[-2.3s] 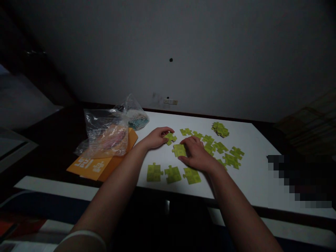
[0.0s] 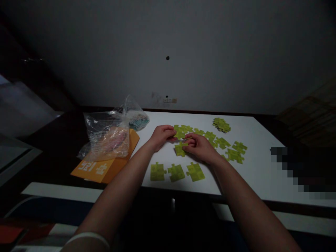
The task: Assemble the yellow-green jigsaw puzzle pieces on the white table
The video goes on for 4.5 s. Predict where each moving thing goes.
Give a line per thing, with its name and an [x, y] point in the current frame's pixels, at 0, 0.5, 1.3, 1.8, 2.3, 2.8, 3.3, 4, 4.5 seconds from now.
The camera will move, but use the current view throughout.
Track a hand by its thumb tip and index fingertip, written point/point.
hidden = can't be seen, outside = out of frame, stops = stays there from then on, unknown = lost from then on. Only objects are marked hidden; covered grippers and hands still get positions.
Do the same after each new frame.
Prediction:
yellow-green jigsaw piece: [181, 150] [181, 150] [184, 145] [184, 144] [186, 139] [186, 134] [187, 133] [192, 132] [192, 131]
yellow-green jigsaw piece: [178, 133] [178, 133] [179, 137] [179, 138] [171, 139] [172, 141] [172, 141] [169, 140] [168, 146]
left hand: [179, 133]/[175, 132] [178, 132]/[175, 131] [181, 133]/[179, 129] [180, 134]/[179, 130] [172, 135]/[173, 132] [181, 136]/[179, 134] [174, 126]/[176, 128] [171, 144]/[171, 140] [173, 151]/[172, 139]
right hand: [183, 148]/[183, 140] [183, 148]/[183, 141] [184, 143]/[185, 136] [185, 143]/[185, 137] [187, 138]/[190, 134] [194, 128]/[190, 131] [189, 136]/[190, 129] [191, 134]/[193, 133] [194, 132]/[195, 130]

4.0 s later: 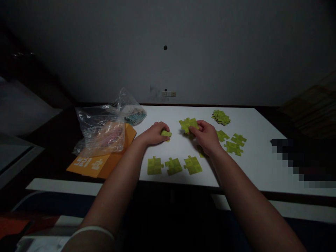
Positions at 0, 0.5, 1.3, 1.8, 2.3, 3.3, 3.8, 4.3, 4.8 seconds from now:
yellow-green jigsaw piece: [189, 125] [190, 124] [189, 123] [188, 123] [189, 124] [188, 125] [176, 141] [179, 144] [179, 144]
yellow-green jigsaw piece: [166, 134] [165, 140] [166, 133] [165, 133] [171, 130] [169, 134] [164, 141] hidden hidden
left hand: [168, 138]/[168, 134] [170, 144]/[169, 133] [164, 133]/[165, 127] [164, 138]/[166, 131] [169, 127]/[171, 126] [169, 130]/[168, 129] [165, 132]/[167, 133] [175, 141]/[175, 136] [187, 132]/[187, 132]
right hand: [188, 127]/[190, 126] [191, 125]/[193, 123] [192, 124]/[195, 122] [189, 127]/[196, 121] [189, 126]/[197, 120] [190, 127]/[194, 123] [180, 142]/[181, 138] [241, 119]/[231, 119] [228, 181]/[224, 173]

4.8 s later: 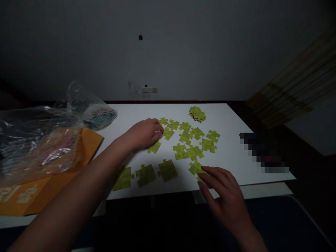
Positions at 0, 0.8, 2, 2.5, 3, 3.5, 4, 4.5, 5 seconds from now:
left hand: [161, 134]/[163, 134] [162, 140]/[166, 135] [168, 142]/[170, 135] [169, 141]/[167, 133] [168, 138]/[166, 133] [177, 149]/[174, 140] [175, 151]/[177, 142] [180, 156]/[181, 143] [177, 156]/[182, 144]
right hand: [202, 184]/[198, 176] [197, 175]/[194, 168] [196, 173]/[194, 169] [195, 173]/[194, 169] [205, 167]/[202, 158] [197, 156]/[196, 145] [204, 153]/[203, 146] [190, 144]/[186, 140] [189, 145]/[185, 145]

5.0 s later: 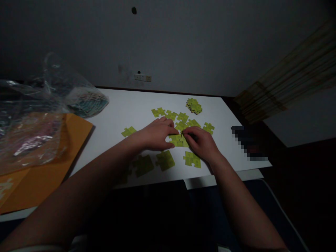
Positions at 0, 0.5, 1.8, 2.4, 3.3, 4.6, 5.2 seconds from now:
yellow-green jigsaw piece: [176, 140] [177, 141] [175, 140] [172, 140] [173, 141] [170, 142] [168, 141]
yellow-green jigsaw piece: [192, 160] [192, 160] [192, 160] [192, 160] [192, 160] [200, 150] [197, 151]
left hand: [174, 146]/[179, 135] [174, 146]/[181, 136] [170, 147]/[175, 143] [168, 146]/[174, 143] [169, 146]/[174, 144] [166, 146]/[174, 141] [164, 131]/[172, 124]
right hand: [187, 136]/[183, 136] [186, 136]/[183, 138] [211, 127]/[206, 133] [213, 143]/[211, 130] [204, 145]/[201, 134] [197, 155]/[198, 143] [198, 155]/[194, 149]

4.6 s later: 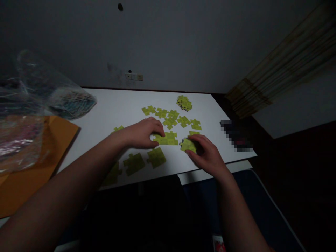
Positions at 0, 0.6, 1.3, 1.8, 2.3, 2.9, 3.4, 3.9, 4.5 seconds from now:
left hand: [156, 144]/[165, 139] [153, 129]/[162, 122] [150, 122]/[149, 108] [136, 123]/[140, 121] [139, 139]/[141, 126] [139, 139]/[142, 127] [136, 135]/[148, 121] [129, 121]/[135, 120] [141, 141]/[139, 130]

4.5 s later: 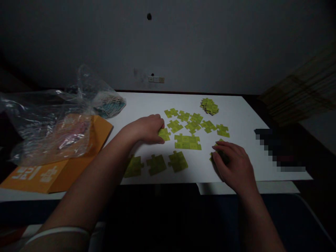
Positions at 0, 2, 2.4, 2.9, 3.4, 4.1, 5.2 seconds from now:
yellow-green jigsaw piece: [164, 135] hidden [166, 139] [167, 138] [169, 142] [172, 143] [173, 145]

